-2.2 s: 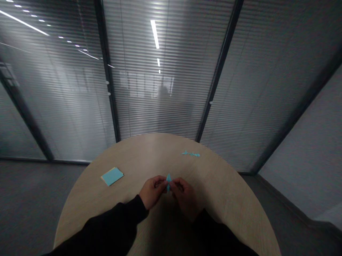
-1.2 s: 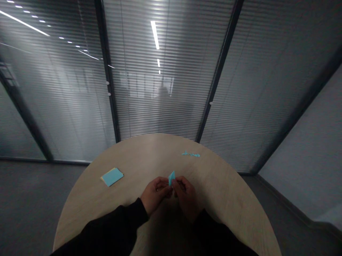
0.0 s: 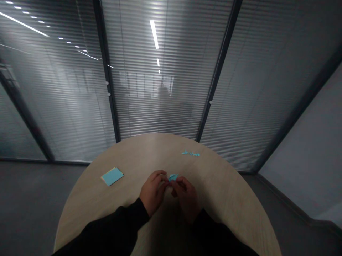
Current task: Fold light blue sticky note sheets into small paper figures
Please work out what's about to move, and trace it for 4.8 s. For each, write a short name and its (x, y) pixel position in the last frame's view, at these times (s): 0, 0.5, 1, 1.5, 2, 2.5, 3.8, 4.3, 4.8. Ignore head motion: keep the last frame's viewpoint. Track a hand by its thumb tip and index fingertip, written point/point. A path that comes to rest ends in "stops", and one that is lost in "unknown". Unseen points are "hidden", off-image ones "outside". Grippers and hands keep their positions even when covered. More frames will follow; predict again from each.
left hand: (166, 182)/(169, 183) (169, 181)/(167, 181) (169, 180)/(168, 183) (169, 180)/(168, 185) (171, 182)/(168, 186) (171, 183)/(170, 187) (172, 185)/(169, 186) (172, 185)/(168, 186) (172, 186)/(169, 191)

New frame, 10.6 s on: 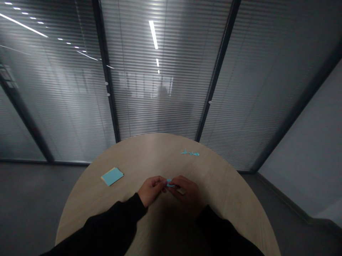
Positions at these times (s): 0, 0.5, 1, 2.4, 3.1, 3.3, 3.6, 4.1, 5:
right hand: (169, 188)/(168, 186) (170, 188)/(169, 189) (173, 183)/(169, 183) (173, 182)/(171, 187) (173, 181)/(173, 176) (172, 182)/(173, 177) (170, 184)/(170, 186) stops

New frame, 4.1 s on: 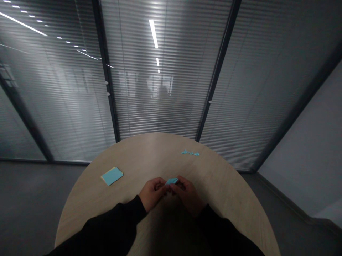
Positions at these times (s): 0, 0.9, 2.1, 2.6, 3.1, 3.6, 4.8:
left hand: (171, 185)/(168, 189) (171, 185)/(169, 190) (170, 184)/(167, 186) (170, 182)/(168, 184) (169, 181)/(169, 182) (169, 181)/(169, 182) (170, 182)/(169, 185)

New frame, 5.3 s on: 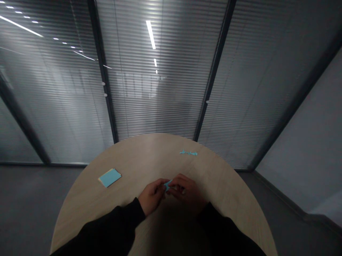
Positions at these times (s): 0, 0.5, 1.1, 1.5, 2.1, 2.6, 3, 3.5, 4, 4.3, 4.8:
left hand: (168, 186)/(172, 185) (171, 190)/(170, 181) (170, 189)/(170, 182) (170, 190)/(169, 182) (170, 189)/(169, 182) (172, 191)/(169, 187) (173, 191)/(170, 195) (170, 188)/(169, 191) (167, 188)/(168, 191) (167, 185)/(166, 176) (166, 184)/(166, 184)
right hand: (168, 190)/(168, 187) (170, 189)/(169, 194) (169, 187)/(169, 184) (169, 187)/(171, 183) (169, 188)/(173, 180) (169, 187)/(172, 181) (169, 189)/(169, 184) (170, 184)/(171, 186) (169, 186)/(170, 188) (171, 184)/(170, 185) (169, 187)/(169, 184)

